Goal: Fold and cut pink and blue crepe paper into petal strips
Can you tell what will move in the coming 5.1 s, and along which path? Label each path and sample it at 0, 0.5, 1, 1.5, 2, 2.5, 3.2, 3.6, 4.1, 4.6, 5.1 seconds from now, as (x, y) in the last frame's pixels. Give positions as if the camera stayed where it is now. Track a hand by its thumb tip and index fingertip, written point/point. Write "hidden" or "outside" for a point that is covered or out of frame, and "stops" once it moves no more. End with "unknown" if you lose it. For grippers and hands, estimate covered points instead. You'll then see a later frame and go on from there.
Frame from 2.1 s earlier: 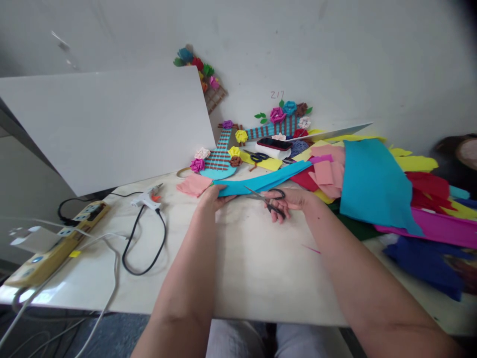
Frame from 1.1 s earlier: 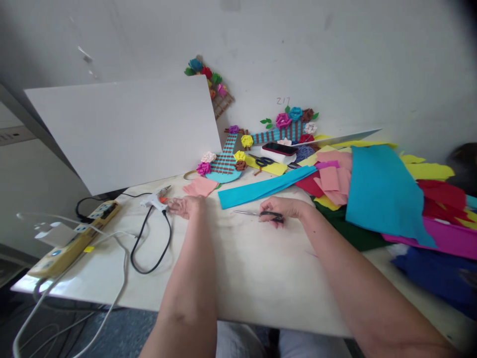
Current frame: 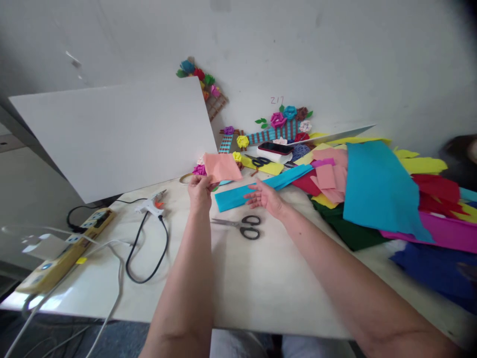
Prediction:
pink crepe paper square: (222, 167) (245, 180) (232, 173) (233, 187) (233, 192) (232, 193) (232, 195) (231, 195) (230, 196) (230, 197) (234, 197)
left hand: (211, 176)/(204, 182) (232, 185)/(223, 187) (220, 181)/(214, 169) (225, 192)/(224, 190) (224, 199)/(223, 195) (224, 200)/(223, 197) (223, 202)/(222, 199) (223, 203)/(222, 199) (221, 205)/(219, 199) (221, 206)/(216, 191) (236, 196)/(240, 185)
right hand: (254, 179)/(247, 190) (254, 185)/(258, 189) (242, 176)/(246, 178) (242, 187)/(243, 186) (243, 193)/(241, 186) (243, 193)/(241, 186) (243, 194)/(240, 187) stops

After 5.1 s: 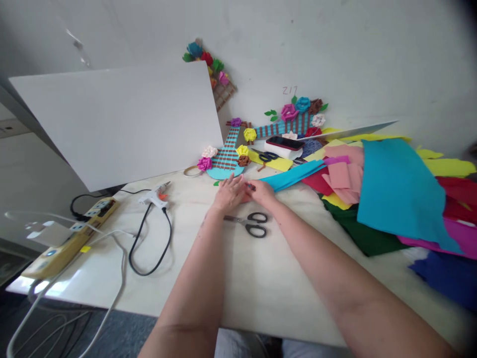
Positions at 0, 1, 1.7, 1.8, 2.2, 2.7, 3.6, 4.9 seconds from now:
black-handled scissors: (246, 223) (247, 223) (278, 217) (276, 210) (282, 209) (287, 205) (285, 203) (285, 201)
left hand: (242, 192)/(247, 181) (247, 198)/(249, 190) (248, 197)/(250, 189) (248, 197)/(250, 189) (247, 196)/(249, 188) (250, 197)/(250, 189) (249, 200)/(248, 183) (249, 188)/(250, 189)
right hand: (247, 189)/(245, 185) (257, 220)/(258, 217) (286, 227)/(280, 222) (279, 220)/(276, 216) (275, 205)/(282, 219) (285, 202)/(287, 219) (288, 199)/(284, 214) (285, 195)/(285, 209)

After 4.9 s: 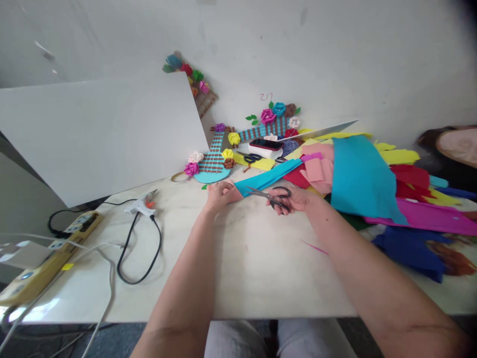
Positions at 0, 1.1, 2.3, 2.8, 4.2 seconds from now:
black-handled scissors: (268, 197) (258, 204) (250, 200) stops
left hand: (234, 188)/(236, 190) (242, 200)/(240, 189) (239, 198)/(235, 186) stops
right hand: (267, 191)/(268, 204) (253, 197)/(258, 210) (246, 193)/(249, 207) stops

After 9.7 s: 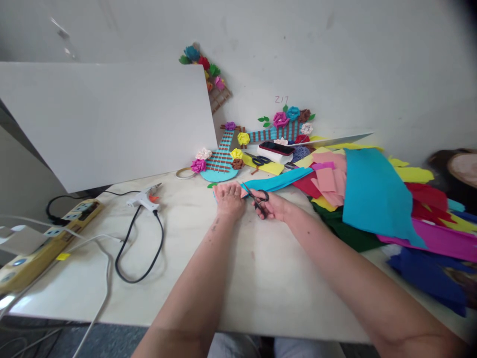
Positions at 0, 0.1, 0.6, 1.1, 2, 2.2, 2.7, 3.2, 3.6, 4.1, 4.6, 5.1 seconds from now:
right hand: (251, 190)/(254, 205) (250, 189)/(253, 204) (247, 190)/(251, 203) (246, 191)/(251, 201) (244, 191)/(252, 202) (242, 190)/(249, 202) (246, 189)/(251, 199) (245, 190)/(253, 199) (244, 192)/(253, 199) (242, 192)/(252, 198) (241, 188)/(247, 198) (243, 188)/(250, 198)

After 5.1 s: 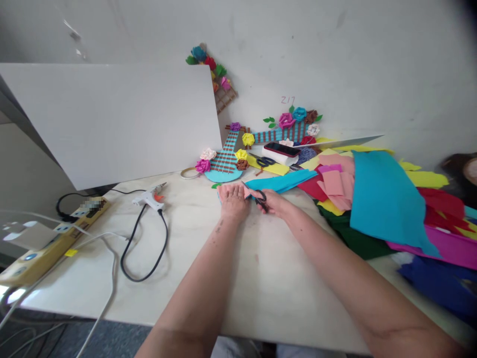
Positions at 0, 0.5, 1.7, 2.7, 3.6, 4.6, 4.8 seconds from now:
black-handled scissors: (255, 198) (256, 199) (254, 200) (256, 199) (254, 197) (269, 189) (269, 186)
right hand: (248, 189)/(255, 200) (248, 191)/(257, 197) (243, 192)/(253, 198) (246, 190)/(253, 195) (242, 188)/(250, 194) (259, 186)/(266, 189) (263, 191)/(268, 192)

